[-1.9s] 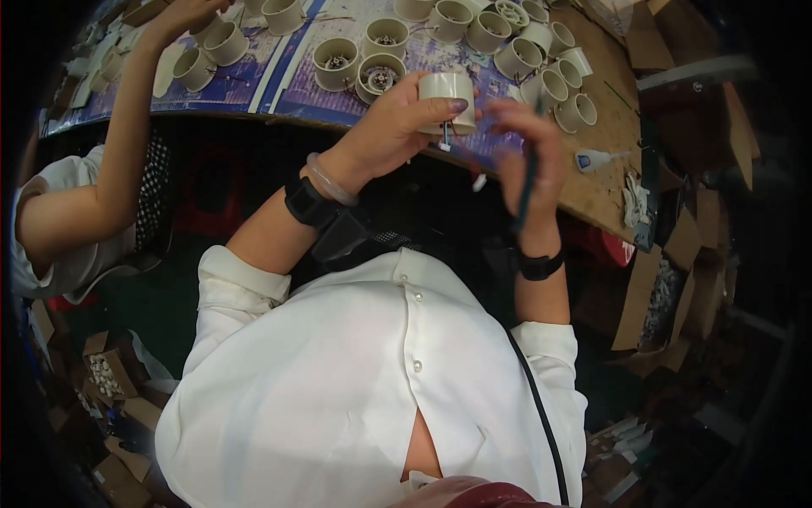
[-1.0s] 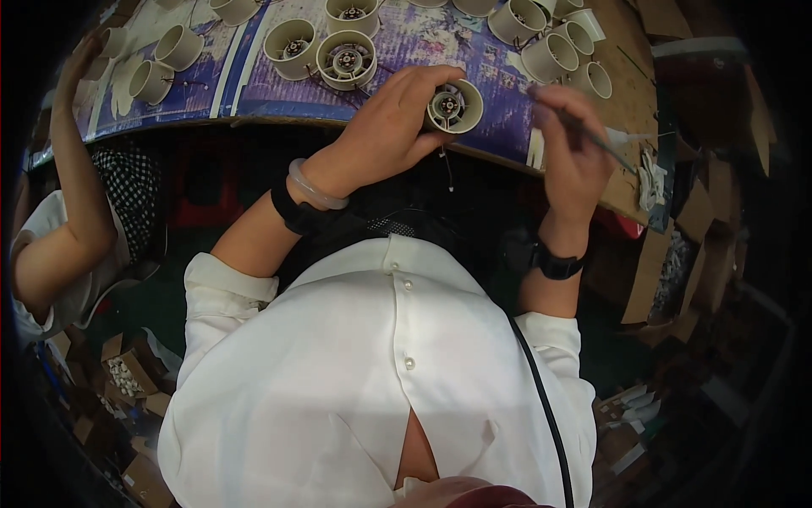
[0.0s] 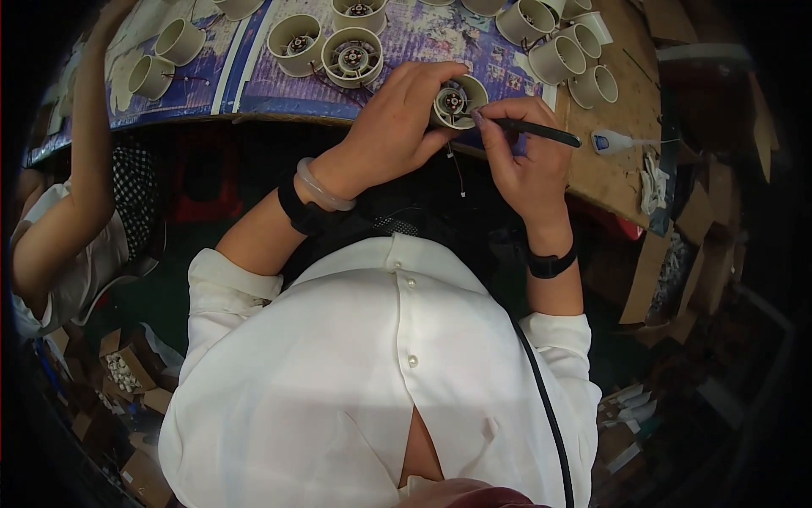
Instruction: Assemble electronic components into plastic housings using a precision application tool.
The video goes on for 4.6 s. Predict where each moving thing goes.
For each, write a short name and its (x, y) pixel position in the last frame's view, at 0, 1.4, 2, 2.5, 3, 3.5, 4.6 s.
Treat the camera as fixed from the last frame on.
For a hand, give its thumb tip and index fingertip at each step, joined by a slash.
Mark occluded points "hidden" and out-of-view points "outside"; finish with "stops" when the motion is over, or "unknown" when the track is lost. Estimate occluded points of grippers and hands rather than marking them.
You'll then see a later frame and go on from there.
cream cylindrical motor housing with wires: (459, 103) (454, 103) (456, 103) (457, 104) (460, 107) (477, 107) (473, 109)
black tweezers: (524, 127) (516, 119) (520, 119) (515, 124) (518, 124) (536, 131) (541, 134)
right hand: (478, 122)/(486, 114) (470, 114)/(483, 106) (477, 112)/(487, 106) (474, 114)/(483, 111) (479, 118)/(487, 113) (496, 123)/(498, 118) (494, 122)/(494, 117)

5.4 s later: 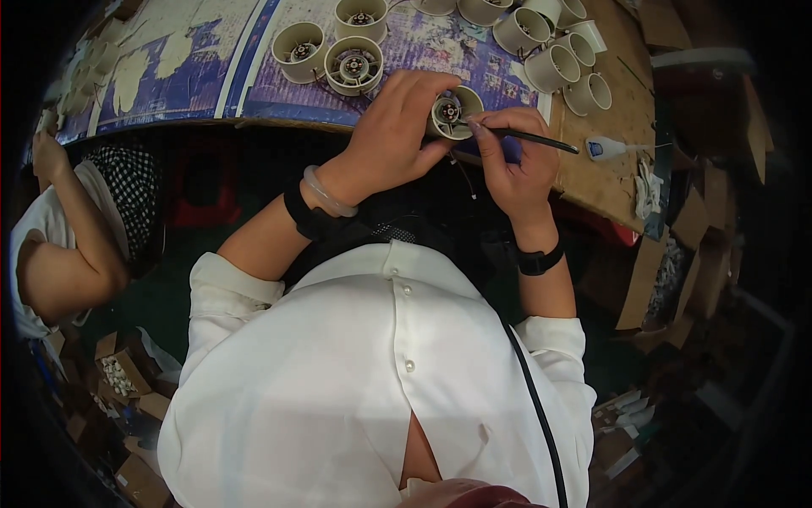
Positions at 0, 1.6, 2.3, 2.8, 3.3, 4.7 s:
cream cylindrical motor housing with wires: (455, 113) (455, 111) (453, 108) (460, 106) (447, 101) (406, 74)
black tweezers: (518, 135) (515, 134) (510, 129) (576, 139) (505, 101) (500, 112)
white needle-tip glue bottle: (605, 149) (605, 149) (605, 149) (605, 149) (605, 149) (589, 191)
left hand: (443, 139)/(458, 82) (442, 135)/(453, 80) (441, 136)/(452, 78) (458, 133)/(460, 76) (446, 129)/(448, 70) (430, 119)/(421, 47)
right hand: (475, 127)/(487, 119) (471, 126)/(480, 119) (472, 121)/(479, 117) (520, 121)/(534, 111) (531, 131)/(539, 121) (619, 197)/(609, 178)

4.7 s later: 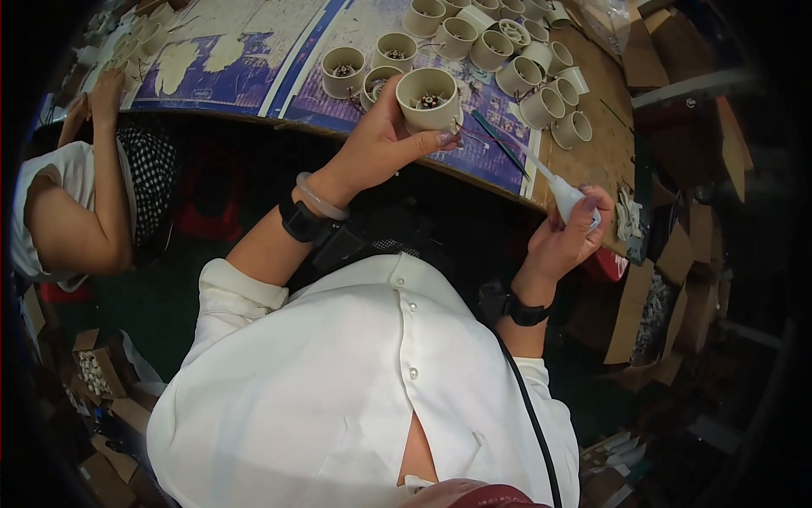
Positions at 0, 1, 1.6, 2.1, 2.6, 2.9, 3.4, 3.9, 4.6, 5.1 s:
cream cylindrical motor housing with wires: (429, 102) (442, 134) (442, 136) (444, 143) (445, 146) (446, 148) (444, 150) (442, 149) (251, 63) (261, 63)
white needle-tip glue bottle: (571, 202) (557, 198) (557, 194) (559, 196) (560, 197) (560, 198) (559, 197) (558, 198) (561, 176) (550, 175)
left hand: (445, 138)/(441, 83) (447, 164)/(443, 103) (453, 169)/(441, 111) (454, 172)/(444, 118) (457, 177)/(444, 124) (460, 180)/(444, 124) (458, 182)/(443, 127) (457, 181)/(441, 126) (275, 75)/(241, 49) (359, 98)/(349, 42)
right hand: (595, 200)/(586, 189) (565, 185)/(566, 182) (568, 179)/(565, 178) unknown

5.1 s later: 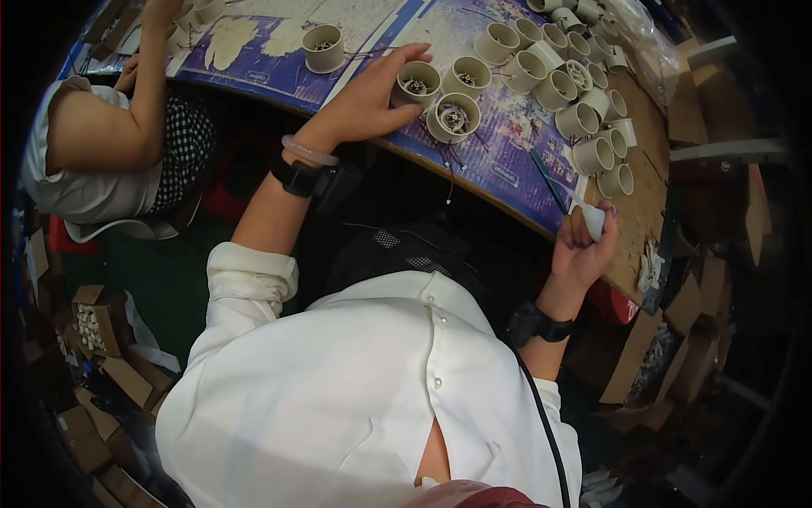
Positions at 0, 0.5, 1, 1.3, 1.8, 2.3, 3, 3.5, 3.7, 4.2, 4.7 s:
white needle-tip glue bottle: (591, 218) (581, 210) (581, 214) (578, 214) (574, 212) (574, 210) (576, 212) (578, 215) stops
cream cylindrical motor housing with wires: (416, 86) (418, 105) (468, 137) (467, 140) (470, 147) (473, 150) (473, 151) (473, 152) (473, 153) hidden hidden
left hand: (422, 108)/(420, 47) (438, 127)/(402, 58) (480, 180)/(469, 103) (481, 184)/(469, 105) (486, 189)/(473, 113) (488, 196)/(473, 122) unknown
right hand: (614, 211)/(602, 204) (603, 200)/(591, 194) (607, 202)/(595, 198) (601, 202)/(593, 198) (595, 203)/(589, 197) (594, 198)/(589, 196) (596, 198)/(592, 197) (592, 204)/(593, 201) stops

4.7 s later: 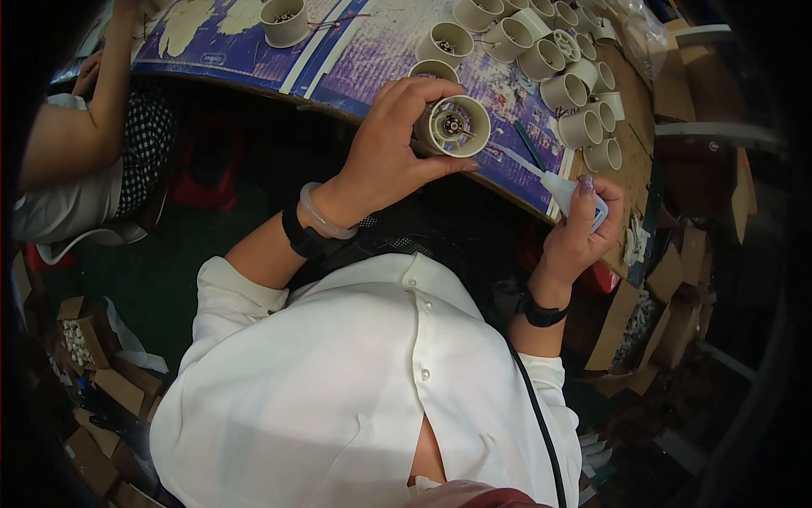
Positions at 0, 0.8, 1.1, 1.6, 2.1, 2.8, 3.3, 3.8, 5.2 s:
white needle-tip glue bottle: (570, 196) (573, 198) (573, 196) (587, 192) (586, 190) (578, 193) (571, 197) stops
cream cylindrical motor housing with wires: hidden (456, 128) (456, 129) (369, 77) (306, 50) stops
cream cylindrical motor housing with wires: (434, 76) (434, 76) (434, 76) (434, 76) (434, 76) (465, 134) (461, 112) (463, 121) (461, 127)
right hand: (586, 184)/(585, 184) (587, 187)/(586, 184) (586, 186)/(586, 183) (613, 181)/(608, 176) (611, 183)/(602, 171) (603, 188)/(593, 176) (594, 189)/(587, 185) (588, 186)/(584, 184) (585, 178)/(583, 177)

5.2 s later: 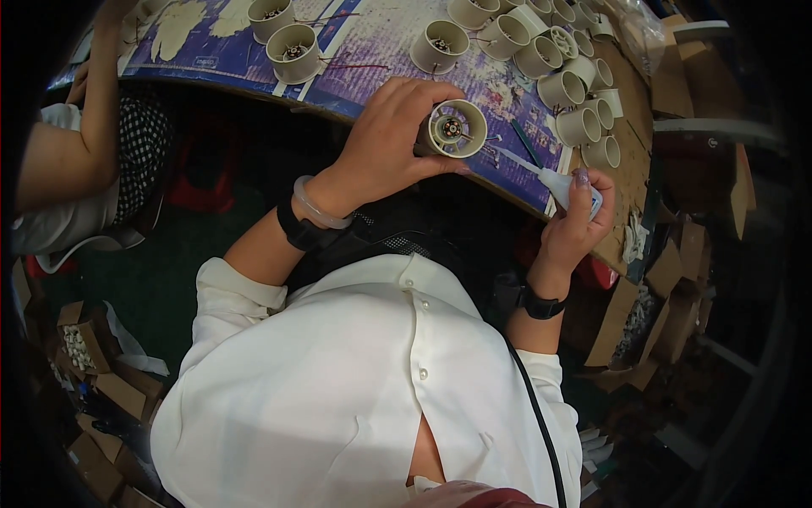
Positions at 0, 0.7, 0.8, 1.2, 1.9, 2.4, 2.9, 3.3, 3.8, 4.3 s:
white needle-tip glue bottle: (566, 190) (582, 186) (581, 185) (584, 189) (564, 183) stops
cream cylindrical motor housing with wires: (453, 128) (368, 65) (358, 55) (316, 0) stops
cream cylindrical motor housing with wires: (440, 47) (440, 47) (440, 47) (440, 47) (438, 106) (447, 107) (454, 114) (458, 119) stops
left hand: (463, 171)/(461, 97) (383, 94)/(366, 37) (369, 78)/(353, 25) (334, 21)/outside (442, 131)/(458, 75) (456, 148)/(461, 77) (465, 159)/(468, 85) stops
right hand: (581, 176)/(579, 175) (603, 180)/(592, 170) (602, 178)/(591, 170) (607, 183)/(595, 173) (587, 174)/(574, 167) (583, 173)/(576, 169) (580, 175)/(574, 172) stops

